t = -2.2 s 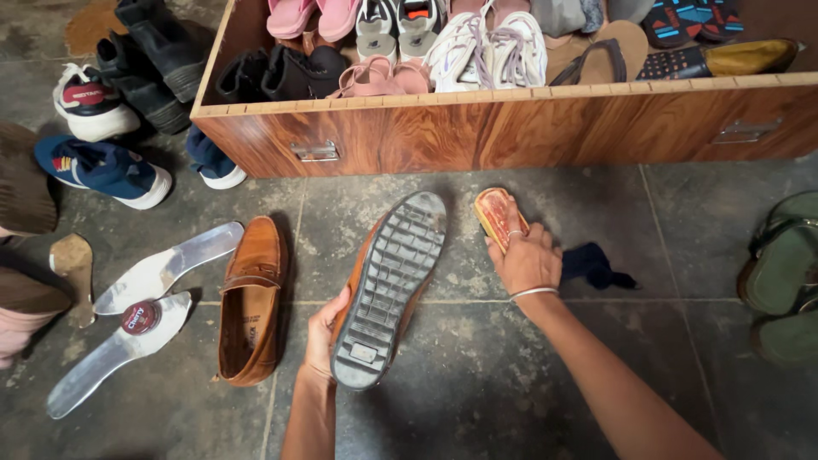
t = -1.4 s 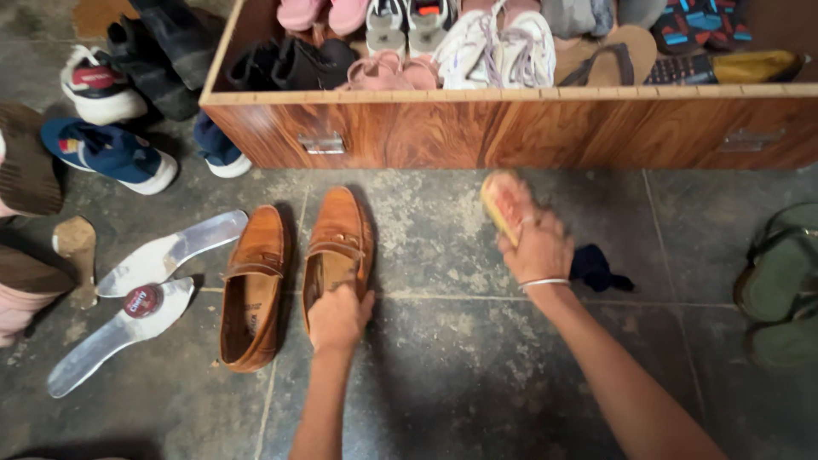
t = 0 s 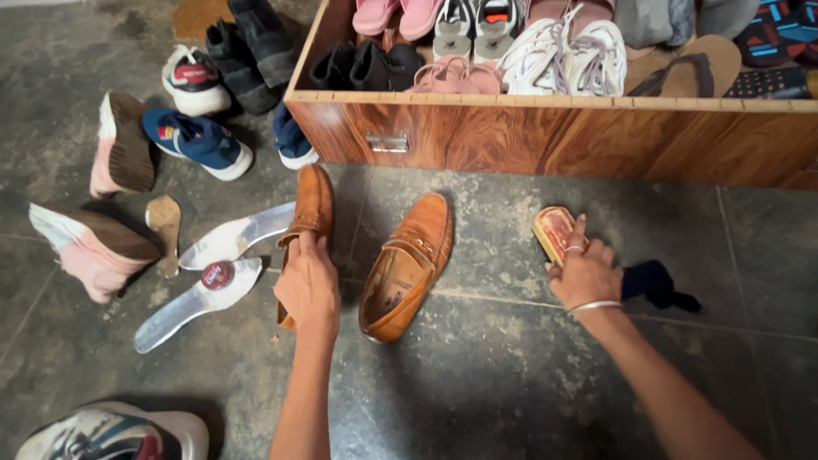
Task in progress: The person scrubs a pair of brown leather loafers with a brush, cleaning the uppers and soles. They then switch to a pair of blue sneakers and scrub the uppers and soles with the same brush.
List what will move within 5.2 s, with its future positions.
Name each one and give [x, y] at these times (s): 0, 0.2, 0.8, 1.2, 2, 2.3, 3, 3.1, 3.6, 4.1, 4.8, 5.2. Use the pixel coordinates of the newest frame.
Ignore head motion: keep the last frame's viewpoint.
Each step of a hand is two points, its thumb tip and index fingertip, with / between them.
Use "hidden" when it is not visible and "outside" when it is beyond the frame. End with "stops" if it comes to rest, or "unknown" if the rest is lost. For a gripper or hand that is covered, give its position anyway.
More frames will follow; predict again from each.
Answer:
brown leather loafer: [307, 239] [342, 209] [489, 248] [494, 262] [487, 269] stops
wooden shoe brush: [562, 243] [562, 245] [490, 257] [576, 230] [585, 248] stops
left hand: [321, 242]/[311, 244] [328, 212]/[330, 225] [458, 229]/[471, 220] [478, 244]/[486, 239] [480, 265]/[477, 267] [482, 266]/[474, 270] [486, 268]/[475, 268] [484, 268]/[473, 267] [476, 265]/[469, 268] [478, 262]/[465, 256] stops
right hand: [546, 266]/[585, 215] [548, 267]/[581, 215] [487, 285]/[512, 212] [553, 240]/[593, 200] [501, 273]/[505, 280] [510, 280]/[506, 281] [504, 274]/[506, 289] [507, 276]/[506, 288] [550, 272]/[544, 269] [667, 227]/[656, 250] [697, 224]/[692, 224] [719, 214]/[710, 235]

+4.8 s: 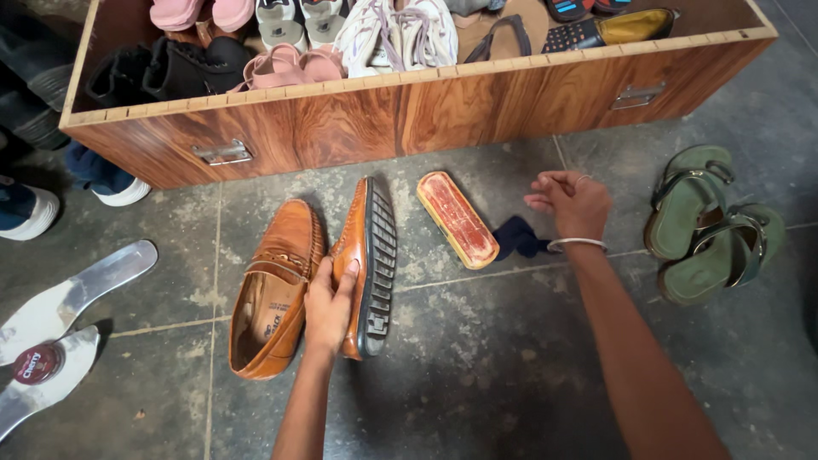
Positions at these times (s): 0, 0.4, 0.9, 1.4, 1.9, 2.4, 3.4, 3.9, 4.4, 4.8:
brown leather loafer: [366, 267] [366, 268] [362, 264] [369, 265] [357, 266] [364, 255] [371, 253] [378, 252] [231, 249] [222, 278]
wooden shoe brush: [458, 220] [458, 220] [458, 220] [415, 223] [404, 193] [416, 188] [414, 185] [419, 201] [430, 215] [428, 216]
left hand: [352, 263]/[343, 260] [351, 262]/[342, 256] [346, 258]/[327, 258] [365, 257]/[368, 250] [331, 262]/[343, 252] [341, 251]/[351, 245] [348, 248]/[356, 245] [354, 244]/[366, 245] [248, 258]/[241, 261] [259, 297]/[248, 287]
right hand: [544, 176]/[541, 177] [558, 163]/[556, 183] [491, 196]/[498, 190] [410, 250]/[434, 190] [390, 217]/[426, 169] [400, 217]/[436, 160] [405, 217]/[442, 162] [417, 229]/[450, 174] [423, 247]/[440, 191] [424, 247]/[440, 189]

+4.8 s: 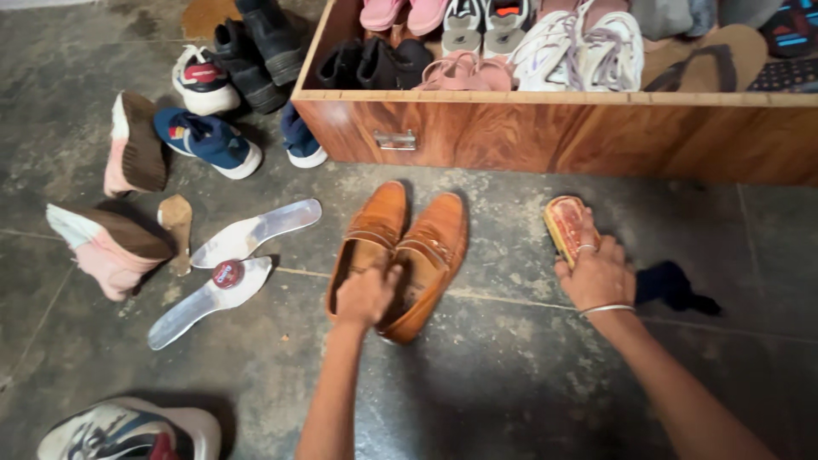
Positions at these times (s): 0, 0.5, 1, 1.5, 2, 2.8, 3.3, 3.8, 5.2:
brown leather loafer: [426, 266] [426, 266] [426, 266] [425, 287] [416, 305] [419, 293] [416, 297] [414, 296] [429, 293]
brown leather loafer: [368, 248] [376, 239] [377, 255] [382, 263] [374, 267] [384, 262] [381, 263] [378, 259] [393, 251]
wooden shoe brush: [571, 235] [567, 233] [536, 230] [482, 236] [420, 244] [464, 205] [463, 223] [459, 239] [504, 226]
left hand: [394, 272]/[385, 261] [388, 294]/[381, 279] [404, 275]/[387, 259] [395, 287]/[394, 273] [404, 290]/[394, 276] [404, 284]/[395, 275] [405, 277]/[391, 275] [406, 276]/[391, 273] [409, 262]/[393, 257]
right hand: [557, 265]/[590, 211] [553, 261]/[585, 211] [517, 264]/[547, 223] [471, 266]/[495, 214] [431, 258]/[414, 206] [451, 238]/[463, 195] [459, 258]/[471, 211] [460, 265]/[462, 218] [497, 251]/[516, 206]

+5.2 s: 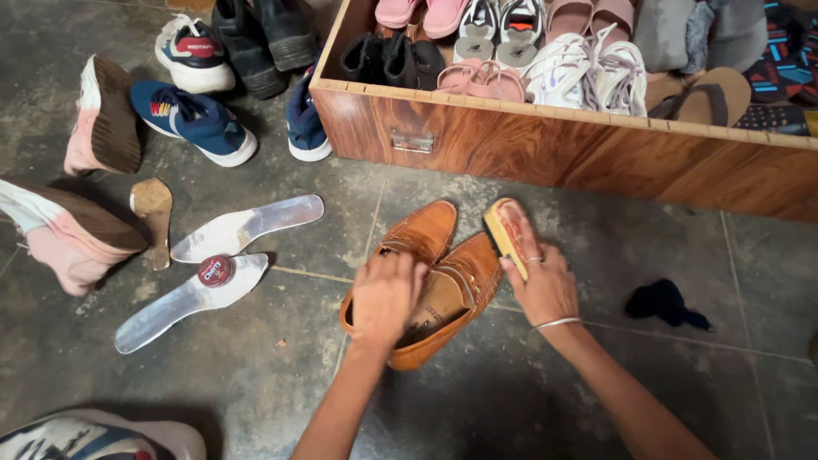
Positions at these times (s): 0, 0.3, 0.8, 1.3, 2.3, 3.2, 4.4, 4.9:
brown leather loafer: [446, 300] [446, 300] [446, 300] [446, 300] [446, 300] [446, 300] [465, 311] [489, 286]
brown leather loafer: [403, 259] [406, 265] [405, 273] [404, 276] [401, 268] [420, 262] [409, 272] [413, 284]
wooden shoe brush: [514, 240] [544, 246] [540, 246] [540, 249] [538, 249] [540, 242] [558, 269] [546, 272]
left hand: [419, 271]/[401, 266] [379, 273]/[370, 260] [394, 289]/[407, 248] [393, 282]/[423, 242] [392, 275]/[419, 232] [424, 270]/[409, 251] [425, 300]/[413, 299] [437, 306]/[432, 308]
right hand: [506, 264]/[528, 221] [526, 268]/[551, 228] [526, 272]/[548, 232] [526, 274]/[547, 232] [526, 274]/[546, 232] [531, 268]/[555, 227] [557, 297]/[585, 257] [446, 306]/[465, 313]

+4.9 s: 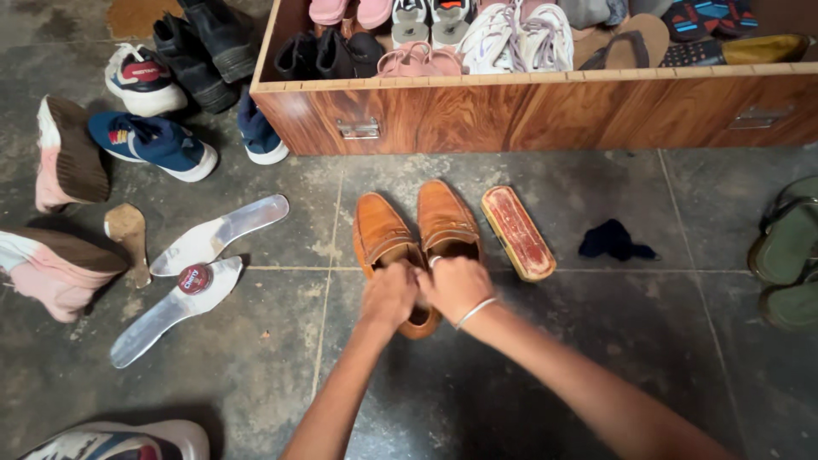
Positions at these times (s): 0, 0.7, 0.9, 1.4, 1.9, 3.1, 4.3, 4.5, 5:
brown leather loafer: [447, 243] [560, 232] [670, 227] [813, 223] outside hidden hidden hidden hidden
brown leather loafer: [390, 258] [496, 237] [589, 228] [715, 214] [733, 213] hidden hidden hidden hidden
left hand: [414, 274]/[412, 278] [456, 235]/[461, 205] [488, 233]/[501, 194] [503, 232]/[516, 201] [471, 215]/[488, 193] [189, 255]/[145, 227] [197, 222]/[196, 197] [230, 184]/[228, 165] [248, 183]/[233, 142]
right hand: [419, 271]/[439, 276] [537, 249]/[555, 261] [645, 245]/[661, 256] [772, 225]/[789, 233] [753, 186]/[764, 197] [256, 147]/[213, 109] [289, 172]/[256, 136] [309, 130]/[288, 88] [306, 99]/[306, 81]

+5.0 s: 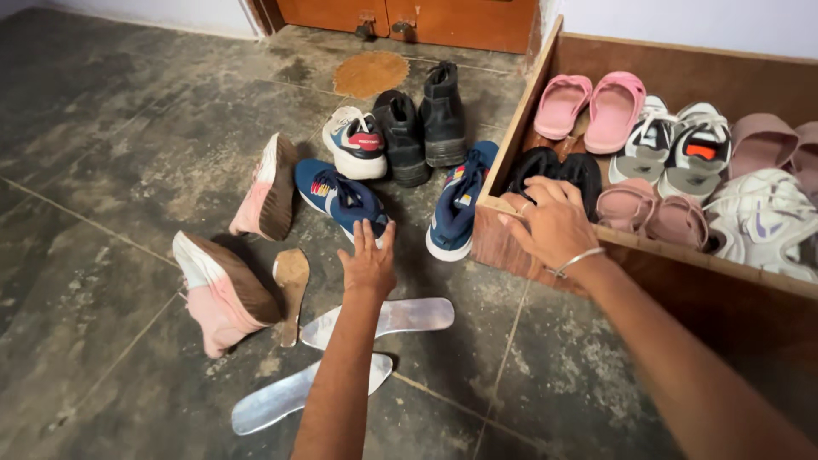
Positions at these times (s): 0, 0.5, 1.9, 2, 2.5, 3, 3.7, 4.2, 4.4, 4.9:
blue sneaker with white sole: [343, 201] [337, 195] [355, 253] [357, 256] [385, 351] [554, 431] outside [559, 433] [593, 449] outside
blue sneaker with white sole: [460, 201] [460, 201] [454, 209] [452, 221] [487, 349] outside [624, 390] [467, 382] [513, 401] [553, 432]
left hand: [386, 265]/[389, 220] [402, 247]/[399, 188] [455, 258]/[439, 241] [445, 274]/[434, 256] [487, 454]/[474, 423] outside outside/[554, 384] [431, 399]/[429, 355] [479, 438]/[472, 372] [514, 453]/[514, 394]
right hand: [503, 221]/[508, 200] [505, 224]/[504, 201] [521, 246]/[512, 197] [537, 255]/[521, 200] [644, 441]/[629, 386] outside outside/[668, 431] outside outside outside

